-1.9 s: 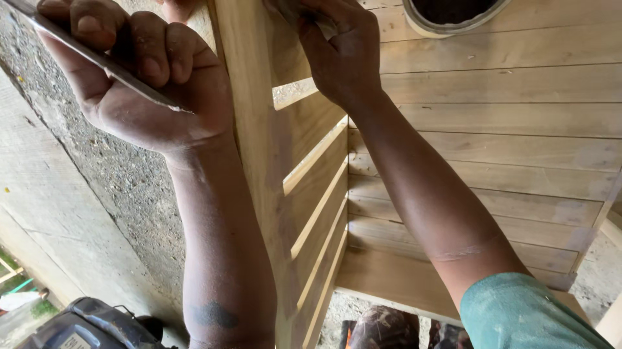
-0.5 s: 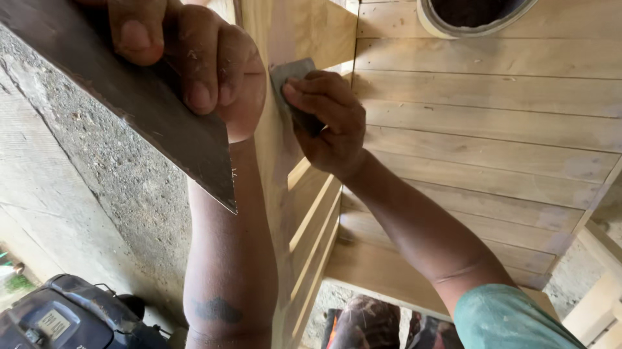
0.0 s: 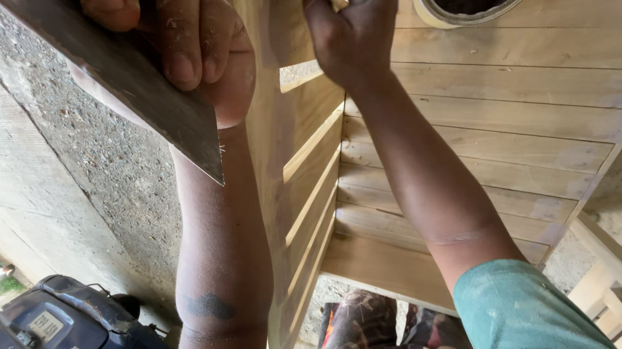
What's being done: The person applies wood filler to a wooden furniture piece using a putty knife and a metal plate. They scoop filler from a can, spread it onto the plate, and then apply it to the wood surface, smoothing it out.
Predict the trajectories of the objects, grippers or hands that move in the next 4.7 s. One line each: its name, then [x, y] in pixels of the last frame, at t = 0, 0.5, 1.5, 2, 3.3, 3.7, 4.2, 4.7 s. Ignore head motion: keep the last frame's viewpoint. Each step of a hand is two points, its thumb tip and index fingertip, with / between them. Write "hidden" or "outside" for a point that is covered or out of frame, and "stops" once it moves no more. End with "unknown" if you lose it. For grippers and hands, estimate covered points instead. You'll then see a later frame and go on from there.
large metal plate with pink filler: [117, 73] [301, 54] outside hidden hidden hidden hidden hidden
small metal putty knife: [368, 113] [513, 176] hidden hidden hidden hidden hidden hidden
left hand: [58, 27]/outside outside outside unknown
right hand: outside/[321, 2] [515, 193]/[555, 133] outside outside unknown

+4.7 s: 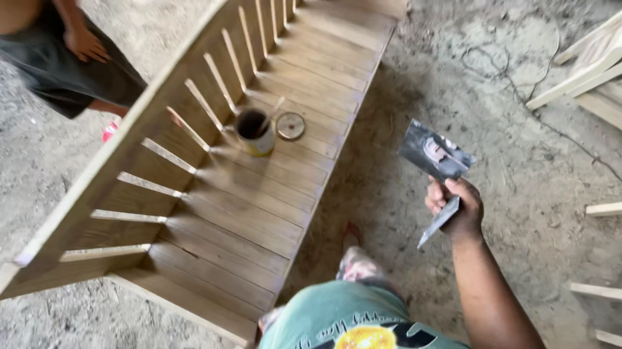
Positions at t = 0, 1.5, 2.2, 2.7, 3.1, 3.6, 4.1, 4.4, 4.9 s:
large metal plate with pink filler: [436, 152] [91, 321] outside outside outside [189, 295] [243, 295] [233, 308] [227, 320]
small metal putty knife: [439, 221] outside outside outside outside outside [243, 344] [240, 345] [238, 333]
left hand: [266, 302]/[272, 305] outside outside outside outside [192, 279]/[198, 286] [241, 290]/[238, 300] [237, 303]/[232, 314] [225, 324]/[237, 317]
right hand: [453, 185]/[433, 180] [139, 331]/[136, 334] outside outside outside outside [239, 340]/[246, 343] [235, 343]/[240, 343] [236, 330]/[237, 334]

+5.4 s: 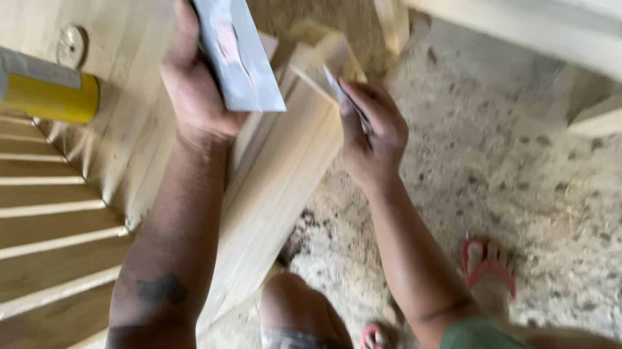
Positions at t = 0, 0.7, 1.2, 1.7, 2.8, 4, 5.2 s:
large metal plate with pink filler: [235, 48] [240, 58] [236, 58] [240, 65] [283, 69] [308, 68] [222, 79]
small metal putty knife: [345, 97] [319, 109] [348, 100] [337, 94] [357, 97] [378, 121] [363, 137]
left hand: [177, 14]/[215, 11] [182, 14]/[222, 8] [188, 23]/[213, 23] [194, 31]/[213, 34] [210, 32]/[226, 33] [277, 53]/[274, 26] [188, 73]/[196, 65]
right hand: [340, 104]/[341, 86] [325, 107]/[321, 88] [344, 115]/[345, 101] [336, 116]/[337, 100] [363, 104]/[360, 84] [393, 127]/[366, 128] [362, 137]/[359, 123]

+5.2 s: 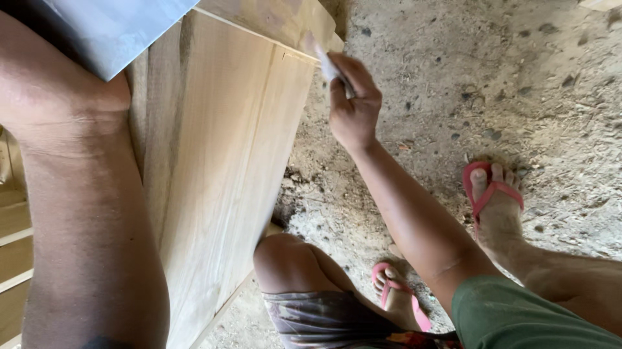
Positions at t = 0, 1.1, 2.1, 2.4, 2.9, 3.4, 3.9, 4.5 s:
large metal plate with pink filler: [102, 19] [82, 19] [158, 7] [192, 2] [277, 17] [342, 82] [299, 11] [181, 19]
small metal putty knife: [330, 68] [335, 98] [342, 45] [345, 61] [355, 59] [370, 55] [393, 49] [325, 91]
left hand: [38, 18]/[48, 1] [57, 9]/outside unknown
right hand: [330, 68]/[322, 48] [338, 101]/[337, 83] [347, 54]/[343, 34] [363, 67]/[364, 46] [366, 85]/[357, 66] [383, 73]/[382, 73] [409, 51]/[398, 49] [320, 89]/[315, 84]

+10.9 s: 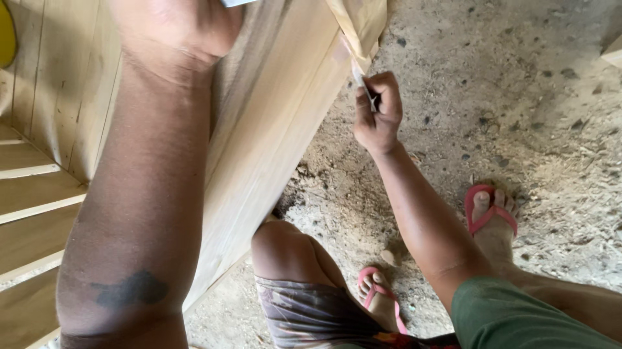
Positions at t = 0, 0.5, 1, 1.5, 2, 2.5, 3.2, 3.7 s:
large metal plate with pink filler: hidden hidden outside outside [410, 18] [463, 60] outside [530, 8]
small metal putty knife: [362, 82] [345, 80] [385, 80] [432, 75] [413, 86] [471, 110] [391, 98] [455, 111]
right hand: [361, 86]/[362, 88] [340, 95]/[340, 86] [383, 87]/[396, 76] [423, 76]/[428, 68] [418, 109]/[418, 98] [451, 49]/[435, 27] [373, 104]/[398, 112] [441, 76]/[465, 87]

